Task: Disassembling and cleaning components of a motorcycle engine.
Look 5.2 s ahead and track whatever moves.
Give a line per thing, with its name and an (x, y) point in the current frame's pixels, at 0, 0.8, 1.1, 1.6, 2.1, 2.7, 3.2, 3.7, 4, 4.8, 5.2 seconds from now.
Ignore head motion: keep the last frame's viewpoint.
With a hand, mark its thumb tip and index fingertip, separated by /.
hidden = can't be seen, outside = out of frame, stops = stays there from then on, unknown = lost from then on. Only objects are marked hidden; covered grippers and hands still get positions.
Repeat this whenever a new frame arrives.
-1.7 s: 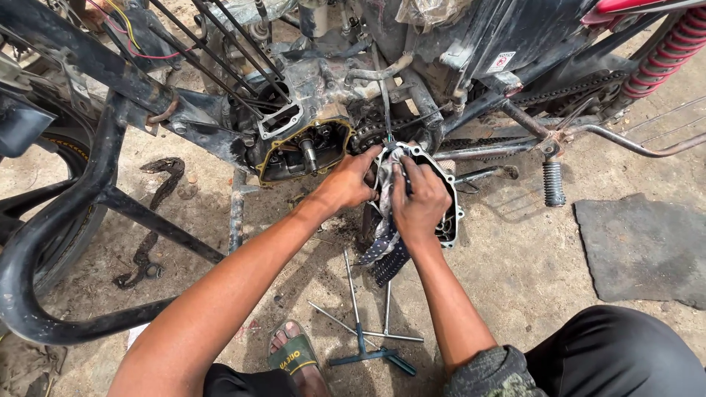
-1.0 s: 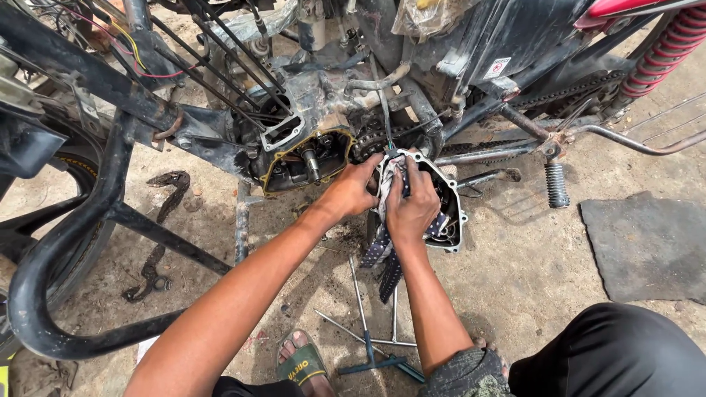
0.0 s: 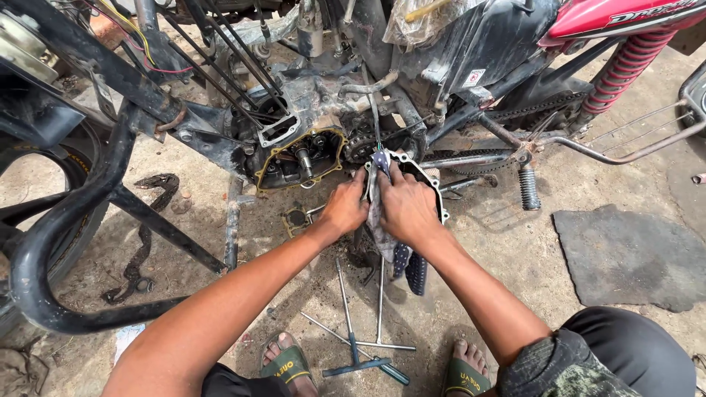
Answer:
navy polka-dot rag: (394, 232) (414, 201) (419, 211) (413, 210) (405, 198) (413, 200) (414, 208) (415, 202) (417, 203) (401, 207) (403, 247)
left hand: (363, 200)/(359, 163) (404, 204)/(398, 181) (414, 212)/(415, 180) (399, 183)/(397, 168) (427, 176)/(408, 163) (433, 184)/(429, 163) (467, 186)/(422, 167) (481, 200)/(437, 190) (491, 217)/(437, 188) (368, 192)/(375, 189) (423, 265)/(424, 251)
right hand: (391, 207)/(382, 176) (429, 185)/(418, 158) (428, 198)/(423, 139) (435, 209)/(413, 151) (447, 167)/(429, 155) (457, 165)/(429, 157) (449, 164)/(424, 156) (450, 159)/(425, 154) (452, 159)/(426, 154) (438, 174)/(423, 154) (435, 178)/(423, 156)

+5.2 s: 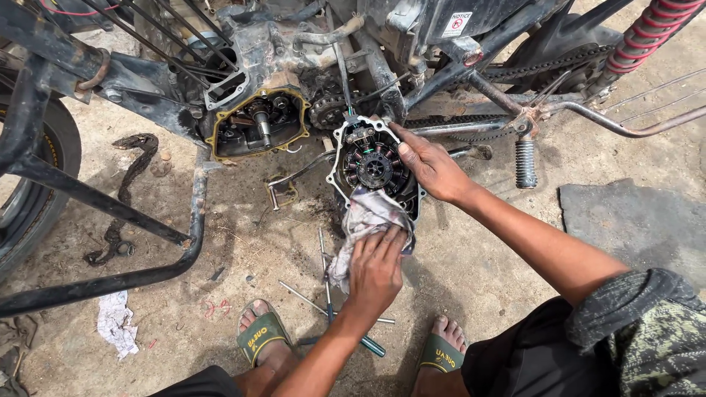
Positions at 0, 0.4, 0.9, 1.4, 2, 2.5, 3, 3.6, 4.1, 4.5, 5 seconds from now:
navy polka-dot rag: (367, 226) (389, 233) (392, 236) (408, 231) (374, 232) (375, 221) (379, 222) (411, 222) (399, 278) (428, 222) (420, 194)
left hand: (388, 246)/(390, 231) (401, 259)/(409, 239) (434, 262)/(432, 234) (401, 223)/(396, 209) (420, 209)/(414, 190) (432, 219)/(398, 171) (461, 211)/(410, 164) (392, 214)/(401, 194) (387, 262)/(383, 242) (356, 268)/(349, 262) (344, 193)/(328, 186)
right hand: (401, 148)/(393, 122) (396, 149)/(391, 123) (393, 151)/(390, 124) (387, 158)/(389, 122) (396, 147)/(388, 123) (410, 126)/(387, 122) (400, 138)/(388, 124) (395, 141)/(392, 119) (425, 290)/(405, 267) (414, 214)/(404, 200) (390, 235)/(383, 202)

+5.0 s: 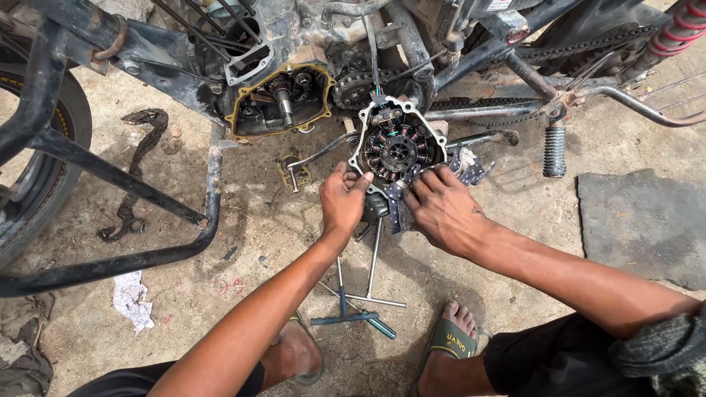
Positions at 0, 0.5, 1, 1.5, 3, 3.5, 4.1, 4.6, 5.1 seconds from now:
navy polka-dot rag: (452, 180) (457, 176) (454, 174) (454, 180) (396, 223) (383, 217) (386, 229) (396, 230) (412, 240)
left hand: (370, 175)/(353, 168) (369, 177)/(365, 179) (370, 176)/(367, 179) (371, 181)/(359, 169) (360, 187)/(365, 179) (361, 190)/(367, 179) (358, 190)/(364, 180) (361, 193)/(369, 175) (359, 193)/(364, 173)
right hand: (418, 221)/(412, 186) (412, 222)/(392, 192) (417, 211)/(405, 196) (415, 218)/(394, 193) (373, 177)/(381, 139) (369, 191)/(383, 139) (367, 198)/(385, 147) (373, 204)/(381, 155) (380, 218)/(394, 200)

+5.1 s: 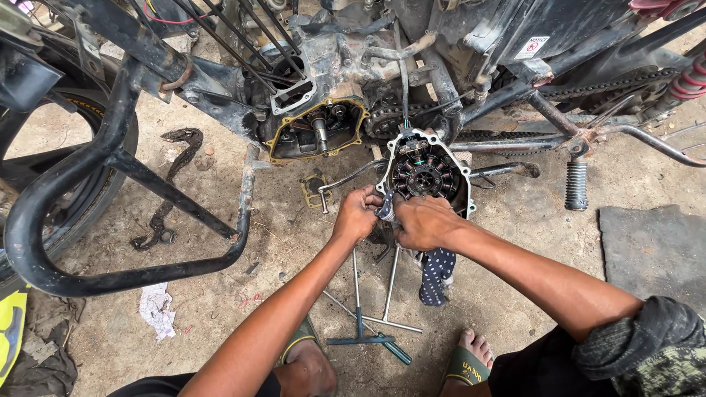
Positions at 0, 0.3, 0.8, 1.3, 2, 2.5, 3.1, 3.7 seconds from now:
navy polka-dot rag: (428, 259) (438, 258) (393, 192) (394, 205) (389, 199) (426, 200) (436, 222) (412, 192)
left hand: (377, 212)/(382, 194) (383, 207)/(378, 188) (384, 214)/(386, 200) (376, 213)/(384, 200) (375, 215)/(382, 204) (392, 216)/(386, 201) (389, 213)/(371, 188) (430, 216)/(417, 183)
right hand: (398, 237)/(411, 219) (407, 230)/(418, 223) (392, 184)/(416, 132) (394, 191)/(412, 143) (403, 209)/(404, 161) (430, 193)/(436, 177) (445, 227)/(457, 228) (439, 203)/(429, 170)

